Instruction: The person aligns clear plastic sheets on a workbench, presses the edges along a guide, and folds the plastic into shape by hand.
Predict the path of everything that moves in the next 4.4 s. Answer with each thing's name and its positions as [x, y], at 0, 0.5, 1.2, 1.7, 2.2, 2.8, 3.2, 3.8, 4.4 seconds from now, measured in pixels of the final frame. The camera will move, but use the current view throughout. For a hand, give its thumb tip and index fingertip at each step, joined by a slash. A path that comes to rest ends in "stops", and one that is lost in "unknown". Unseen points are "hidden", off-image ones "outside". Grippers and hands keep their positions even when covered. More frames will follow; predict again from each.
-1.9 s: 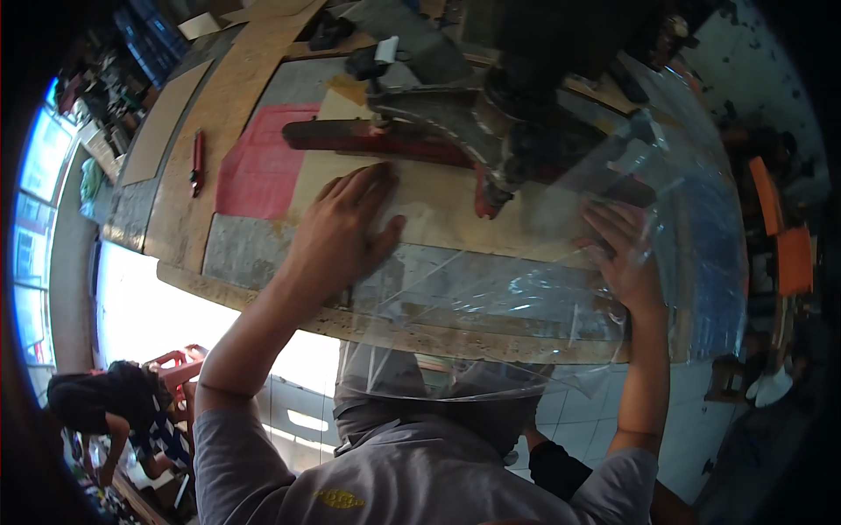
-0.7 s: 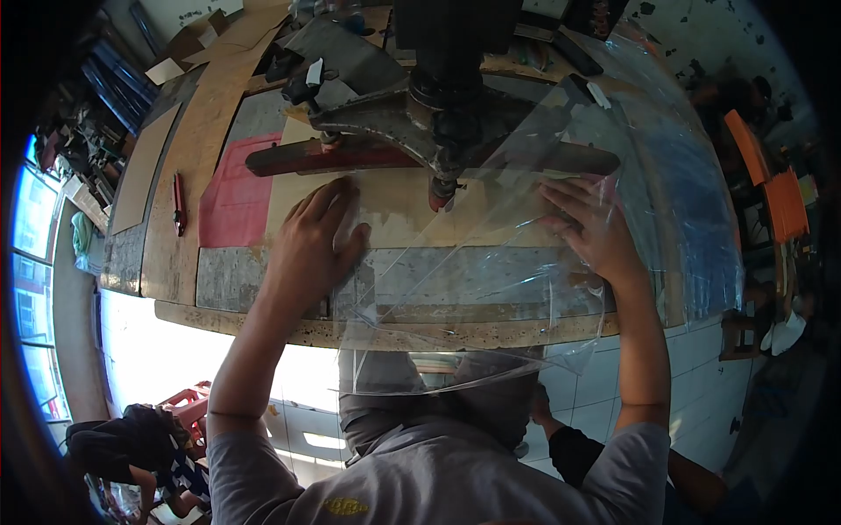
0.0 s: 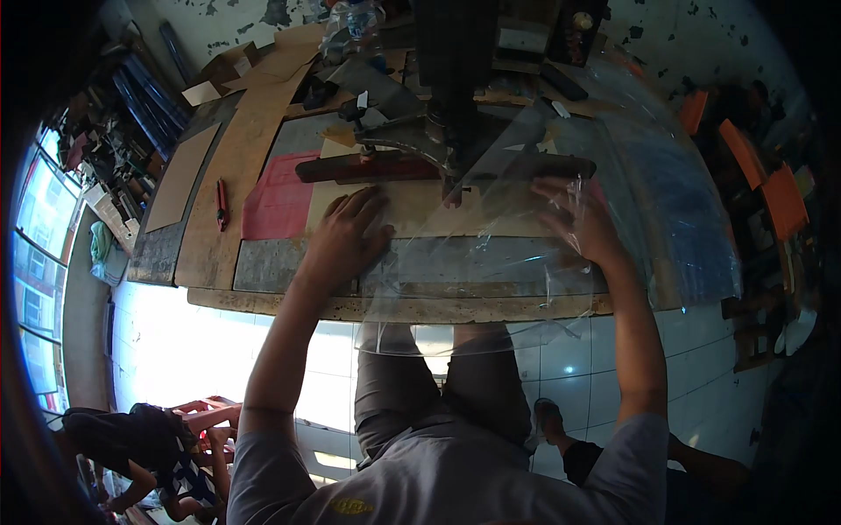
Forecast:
clear plastic sheet: [476, 243] [486, 274] [465, 281] [455, 287] stops
left hand: [386, 228]/[382, 198] [465, 347]/[485, 326] [395, 347]/[387, 306] stops
right hand: [544, 213]/[542, 187] [546, 280]/[542, 271] [576, 281]/[553, 279] [574, 279]/[553, 279] [571, 279]/[551, 278] [571, 279]/[552, 278] [572, 280]/[552, 278] stops

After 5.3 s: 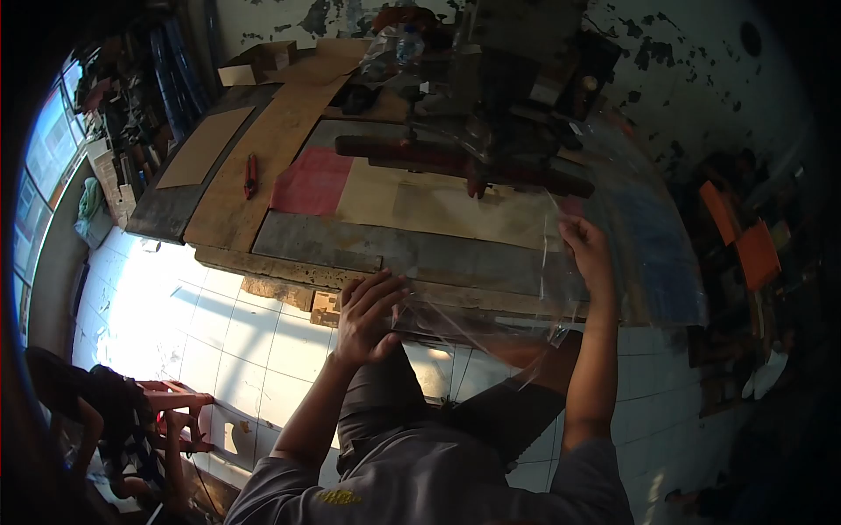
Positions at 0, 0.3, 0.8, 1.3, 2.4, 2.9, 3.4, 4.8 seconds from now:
clear plastic sheet: [484, 282] [490, 301] [496, 295] [486, 290] [477, 300] [440, 328] [454, 337] [469, 353]
left hand: [405, 334]/[405, 291] [397, 268]/[386, 236] [412, 241]/[407, 211] [405, 238]/[388, 197] [410, 260]/[399, 241] [487, 347]/[464, 270] [428, 335]/[435, 317] [482, 326]/[483, 308]
right hand: [561, 227]/[556, 226] [583, 260]/[577, 257] [584, 266]/[577, 266] [583, 265]/[578, 265] [576, 269]/[571, 276] [518, 301]/[519, 300] [474, 385]/[496, 308] [493, 328]/[500, 303]

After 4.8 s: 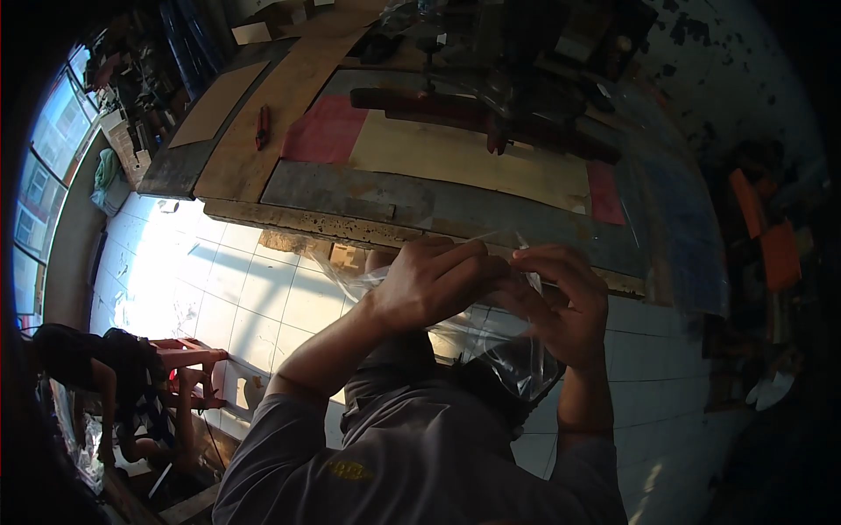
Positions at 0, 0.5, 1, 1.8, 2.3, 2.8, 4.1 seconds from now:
clear plastic sheet: [480, 315] [497, 290] [504, 262] [500, 258] [503, 259] [504, 260] [495, 265]
left hand: [496, 285]/[499, 265] [417, 269]/[419, 232] [440, 187]/[448, 180] [435, 198]/[438, 182] [432, 198]/[435, 180] [428, 193]/[432, 176] [422, 182]/[417, 180]
right hand: [508, 288]/[518, 261] [595, 235]/[593, 229] [610, 208]/[607, 206] [598, 216]/[594, 217] [599, 215]/[594, 216] [596, 219]/[591, 220] [593, 223]/[587, 224]

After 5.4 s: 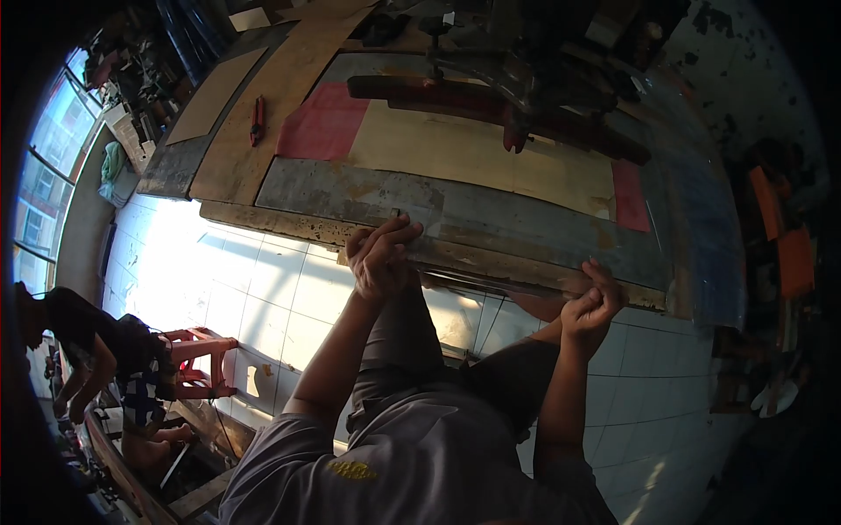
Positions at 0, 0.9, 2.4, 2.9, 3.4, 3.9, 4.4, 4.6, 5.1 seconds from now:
clear plastic sheet: [497, 269] [489, 294] [511, 210] [511, 200] [505, 199] [499, 204] [498, 207] [497, 207] [504, 214]
left hand: [402, 240]/[396, 244] [392, 220]/[378, 203] [430, 132]/[435, 127] [433, 128]/[435, 124] [432, 128]/[436, 123] [424, 137]/[434, 128] [424, 139]/[433, 129] stops
right hand: [598, 286]/[601, 278] [629, 263]/[621, 261] [593, 176]/[586, 163] stops

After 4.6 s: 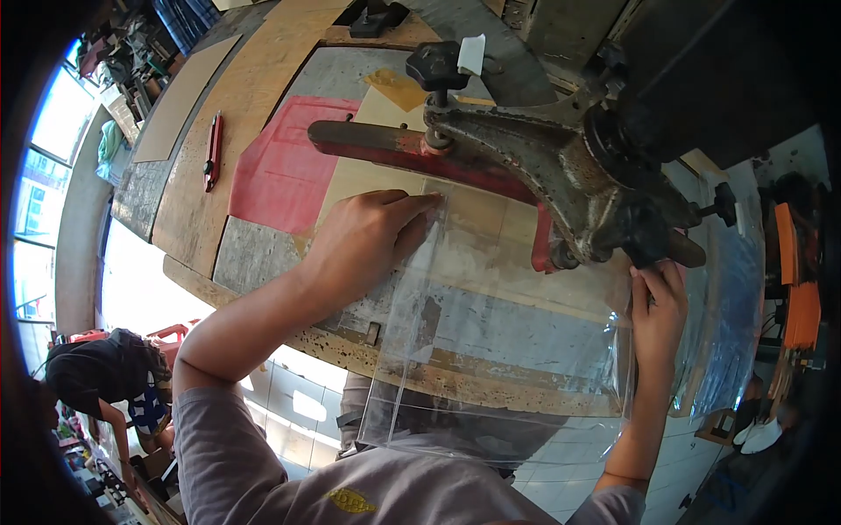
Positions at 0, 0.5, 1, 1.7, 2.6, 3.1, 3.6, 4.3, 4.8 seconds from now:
clear plastic sheet: [510, 331] [517, 328] [517, 326] [516, 318] [515, 323] [511, 322] [517, 297] [524, 317] [519, 323]
left hand: [418, 220]/[430, 200] [412, 228]/[435, 204] [413, 234]/[446, 212] [406, 238]/[440, 213] [409, 244]/[438, 215] [410, 241]/[442, 216] [413, 237]/[439, 218] [346, 329]/[351, 299] [345, 373]/[321, 344]
right hand: [638, 274]/[636, 252] [638, 274]/[637, 257] [638, 277]/[636, 257] [637, 277]/[636, 258] [638, 278]/[635, 262] [638, 279]/[637, 261] [640, 281]/[639, 269] [637, 391]/[647, 370] [596, 418]/[627, 402]

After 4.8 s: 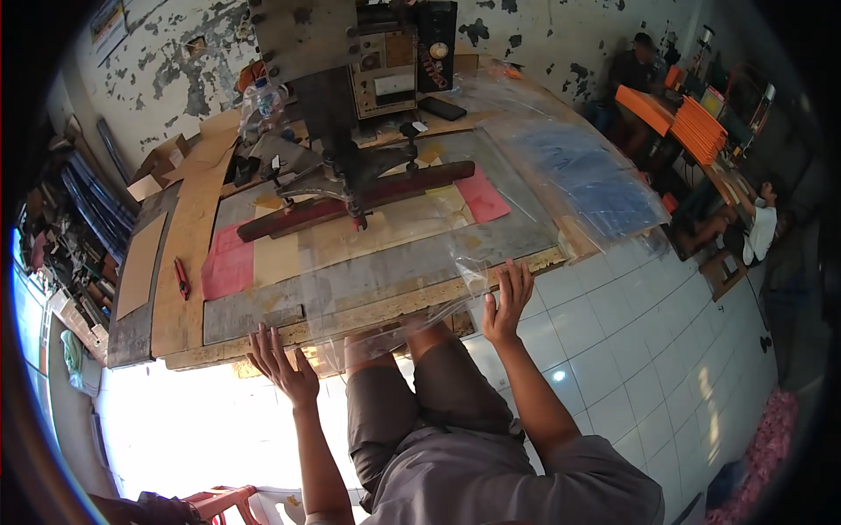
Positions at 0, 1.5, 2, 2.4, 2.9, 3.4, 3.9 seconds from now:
right hand: [489, 294]/[499, 267] [486, 302]/[504, 276] [479, 299]/[504, 278] [471, 297]/[506, 276] [464, 292]/[506, 276] stops

